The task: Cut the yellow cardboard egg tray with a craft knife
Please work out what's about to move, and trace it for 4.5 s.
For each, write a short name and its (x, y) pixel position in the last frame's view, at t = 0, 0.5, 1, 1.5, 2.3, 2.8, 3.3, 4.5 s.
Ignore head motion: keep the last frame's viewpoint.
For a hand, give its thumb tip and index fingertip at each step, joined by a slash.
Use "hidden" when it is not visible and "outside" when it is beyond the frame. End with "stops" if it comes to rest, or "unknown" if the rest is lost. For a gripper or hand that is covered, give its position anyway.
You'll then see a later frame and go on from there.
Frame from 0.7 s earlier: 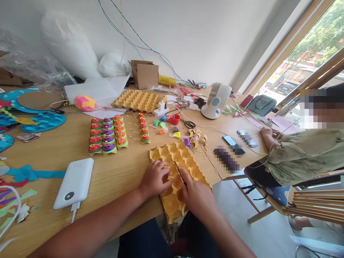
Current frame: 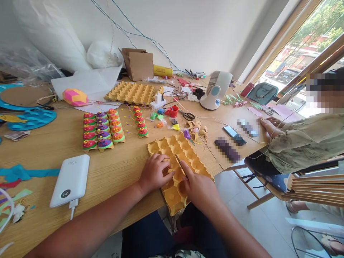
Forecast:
craft knife: (180, 164) (177, 158) (177, 158) (176, 157) (176, 156) (175, 155) (174, 154) (178, 159)
right hand: (186, 178)/(182, 161) (183, 176)/(180, 158) (184, 177)/(179, 158) (181, 171)/(178, 156) (180, 172)/(178, 156) (181, 171)/(178, 156) (180, 172)/(177, 154) (187, 178)/(182, 160)

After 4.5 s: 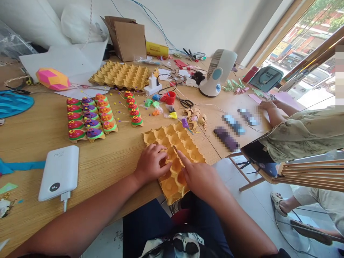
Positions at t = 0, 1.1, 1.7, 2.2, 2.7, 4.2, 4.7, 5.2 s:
right hand: (185, 168)/(180, 150) (184, 171)/(178, 150) (180, 164)/(176, 146) (178, 163)/(175, 144) (179, 163)/(176, 146) (181, 165)/(177, 148) stops

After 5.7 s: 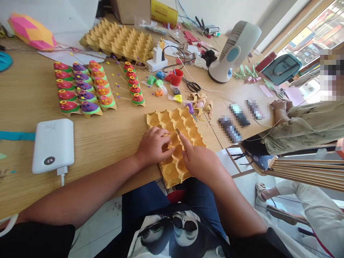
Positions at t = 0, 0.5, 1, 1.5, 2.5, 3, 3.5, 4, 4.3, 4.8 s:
craft knife: (178, 133) (178, 133) (179, 134) (181, 137) (181, 139) (183, 144) (184, 144) (182, 142) (186, 149) (179, 134)
right hand: (184, 150)/(182, 133) (185, 151)/(181, 133) (186, 155)/(183, 136) (189, 161)/(184, 140) (190, 158)/(185, 140) (191, 168)/(188, 147) (193, 167)/(188, 146) (189, 165)/(185, 146) (198, 171)/(190, 150) (186, 154)/(184, 135)

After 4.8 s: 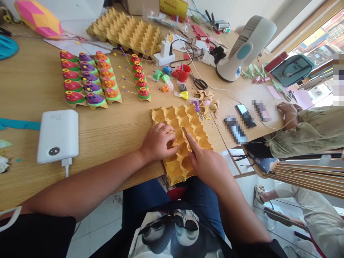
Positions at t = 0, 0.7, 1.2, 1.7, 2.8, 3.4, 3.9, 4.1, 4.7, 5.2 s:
right hand: (192, 153)/(189, 133) (187, 146)/(185, 129) (188, 146)/(186, 129) (188, 145)/(185, 129) (190, 146)/(187, 130) (193, 155)/(188, 136) stops

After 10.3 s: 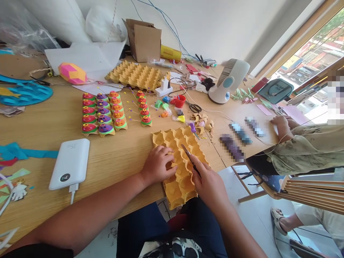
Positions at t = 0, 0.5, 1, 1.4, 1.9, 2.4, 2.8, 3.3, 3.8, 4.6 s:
craft knife: (191, 160) (188, 160) (188, 160) (185, 158) (184, 157) (184, 156) (184, 157) (184, 156) (185, 159) (188, 159)
right hand: (195, 171)/(191, 155) (195, 175)/(189, 159) (194, 174)/(190, 158) (191, 177)/(188, 160) (190, 177)/(187, 160) (191, 175)/(187, 158) (192, 177)/(187, 159) (193, 179)/(189, 161) (195, 182)/(190, 164) (195, 177)/(191, 160)

